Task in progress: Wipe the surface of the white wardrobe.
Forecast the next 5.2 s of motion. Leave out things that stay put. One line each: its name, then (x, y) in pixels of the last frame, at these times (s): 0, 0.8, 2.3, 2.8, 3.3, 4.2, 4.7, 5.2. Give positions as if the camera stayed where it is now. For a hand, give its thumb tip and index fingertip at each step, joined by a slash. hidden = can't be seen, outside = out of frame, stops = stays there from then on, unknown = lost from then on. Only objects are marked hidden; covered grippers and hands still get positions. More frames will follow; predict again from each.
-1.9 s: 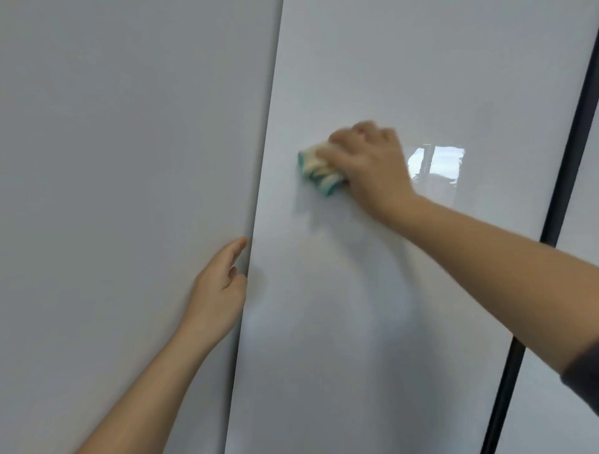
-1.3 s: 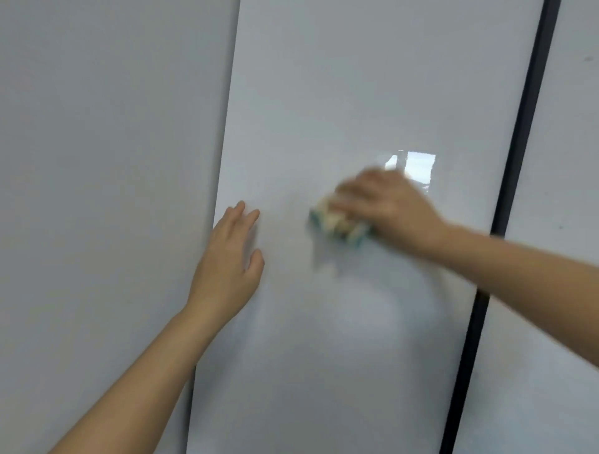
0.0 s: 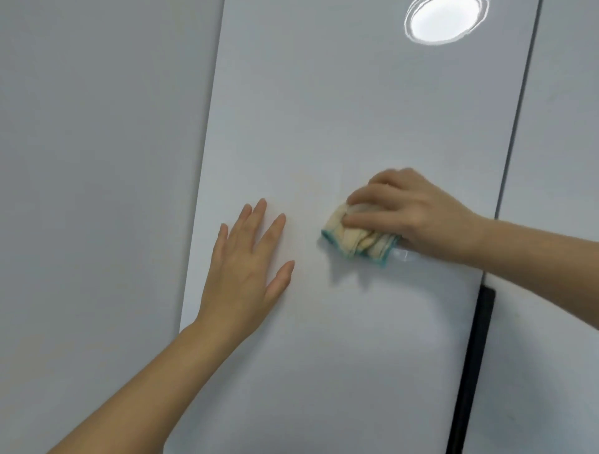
cream cloth with teal trim: (356, 236) (421, 137) outside outside outside outside outside (317, 91)
left hand: (285, 260)/(276, 217) (306, 164)/(309, 119) (261, 36)/outside (251, 18)/outside (262, 23)/outside (267, 15)/outside (259, 17)/outside (263, 11)/outside
right hand: (372, 212)/(351, 212) (438, 104)/(413, 115) outside outside outside outside outside (337, 68)/(320, 70)

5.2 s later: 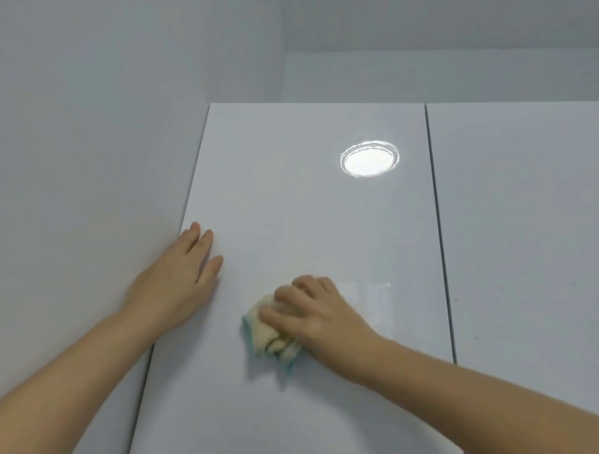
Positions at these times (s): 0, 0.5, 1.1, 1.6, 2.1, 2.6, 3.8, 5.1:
cream cloth with teal trim: (270, 333) (375, 197) (344, 345) (236, 313) (335, 240) (356, 352) outside (529, 281)
left hand: (216, 255)/(208, 225) (229, 266)/(206, 224) (225, 265)/(206, 225) (214, 254)/(208, 227) (226, 274)/(208, 233) (272, 374)/(269, 308) (237, 375)/(230, 323) (401, 289)/(385, 252)
right hand: (287, 311)/(272, 308) (388, 195)/(368, 175) (346, 317)/(328, 315) (251, 298)/(240, 295) (346, 240)/(333, 223) (367, 337)/(345, 325) outside (539, 291)/(516, 275)

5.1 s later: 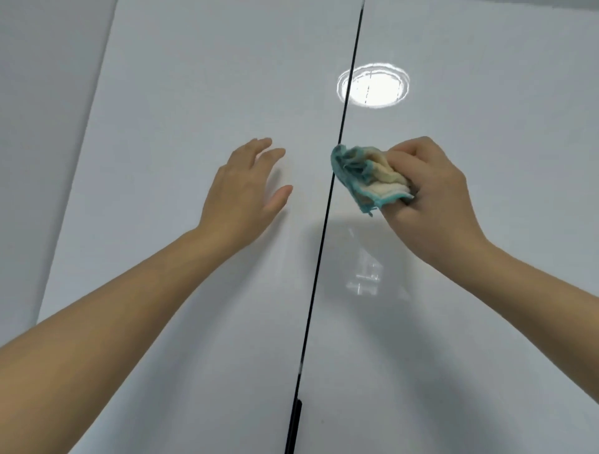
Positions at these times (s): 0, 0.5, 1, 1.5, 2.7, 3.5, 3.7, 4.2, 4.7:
cream cloth with teal trim: (372, 178) (384, 33) (344, 10) (387, 7) outside (496, 29) (429, 27) (361, 79) (392, 63)
left hand: (284, 187)/(278, 152) (337, 90)/(330, 54) (348, 61)/(356, 33) (344, 68)/(349, 35) (340, 72)/(347, 39) (337, 69)/(336, 34) (332, 68)/(336, 33) (326, 69)/(328, 36) (348, 77)/(349, 39)
right hand: (378, 188)/(361, 171) (401, 38)/(396, 30) (364, 15)/(349, 2) (414, 15)/(394, 8) outside (515, 47)/(512, 33) (451, 42)/(449, 22) (368, 76)/(354, 64) (401, 58)/(383, 40)

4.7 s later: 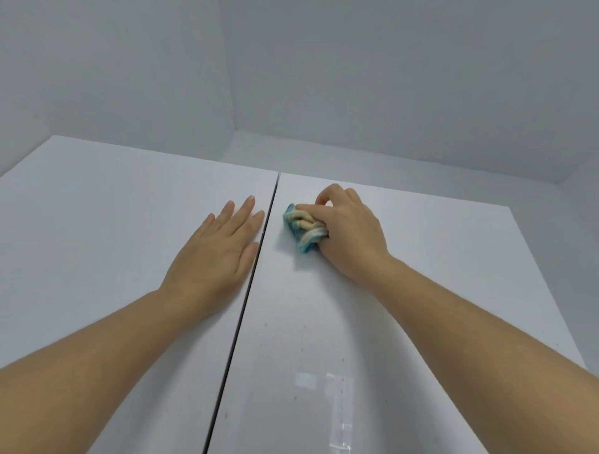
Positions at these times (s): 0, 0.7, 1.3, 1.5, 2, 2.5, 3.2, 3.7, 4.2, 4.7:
cream cloth with teal trim: (306, 228) (465, 233) (519, 284) (456, 269) (281, 269) (233, 381) (277, 346) (395, 316) (513, 330) (539, 368)
left hand: (253, 241)/(261, 206) (251, 241)/(265, 210) (248, 242)/(264, 213) (248, 239)/(264, 211) (220, 240)/(259, 214) (224, 240)/(257, 218) (229, 255)/(242, 219) (219, 317)/(235, 279) (212, 319)/(234, 281) (210, 321)/(227, 278)
right hand: (315, 225)/(295, 208) (477, 240)/(463, 224) (533, 302)/(516, 276) (475, 289)/(457, 255) (300, 279)/(283, 259) (240, 373)/(214, 344) (285, 339)/(263, 312) (401, 325)/(385, 289) (524, 341)/(501, 305) (561, 394)/(544, 343)

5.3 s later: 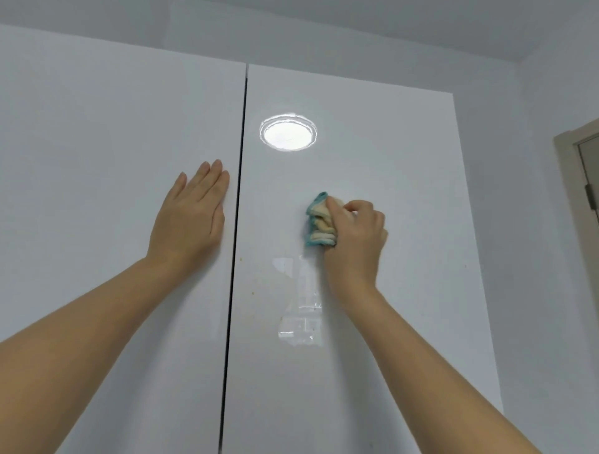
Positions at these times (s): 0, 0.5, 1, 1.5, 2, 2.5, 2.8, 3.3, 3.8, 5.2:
cream cloth with teal trim: (322, 222) (226, 316) (314, 262) (447, 251) (402, 274) (246, 342) (247, 399) (341, 308) (294, 287) (444, 379)
left hand: (214, 202)/(221, 174) (212, 204)/(219, 171) (208, 248)/(214, 213) (204, 272)/(211, 233) (206, 271)/(214, 234) (203, 272)/(215, 235) (203, 292)/(215, 251) (207, 321)/(208, 281) stops
right hand: (337, 239)/(329, 201) (245, 298)/(222, 287) (328, 262)/(310, 237) (455, 259)/(454, 232) (415, 291)/(418, 252) (260, 335)/(244, 308) (263, 364)/(236, 362) (348, 308)/(339, 278) (307, 284)/(290, 258) (444, 371)/(429, 347)

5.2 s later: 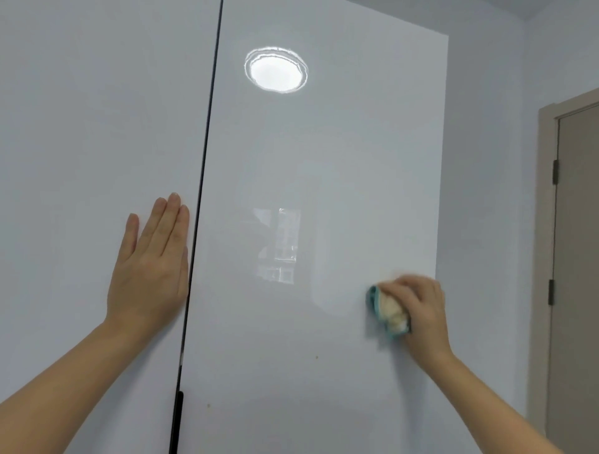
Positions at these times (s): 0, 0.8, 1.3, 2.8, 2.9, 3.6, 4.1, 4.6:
cream cloth with teal trim: (388, 310) (356, 274) (296, 301) (242, 437) (268, 368) (331, 386) (389, 367) (400, 369)
left hand: (175, 244)/(174, 206) (176, 243)/(175, 206) (173, 243)/(175, 206) (184, 286)/(181, 245) (189, 310)/(185, 267) (187, 323)/(183, 283) stops
right hand: (390, 304)/(381, 284) (362, 276)/(355, 253) (301, 299)/(295, 277) (247, 398)/(236, 401) (274, 346)/(266, 337) (333, 378)/(327, 355) (391, 361)/(386, 342) (397, 354)/(392, 356)

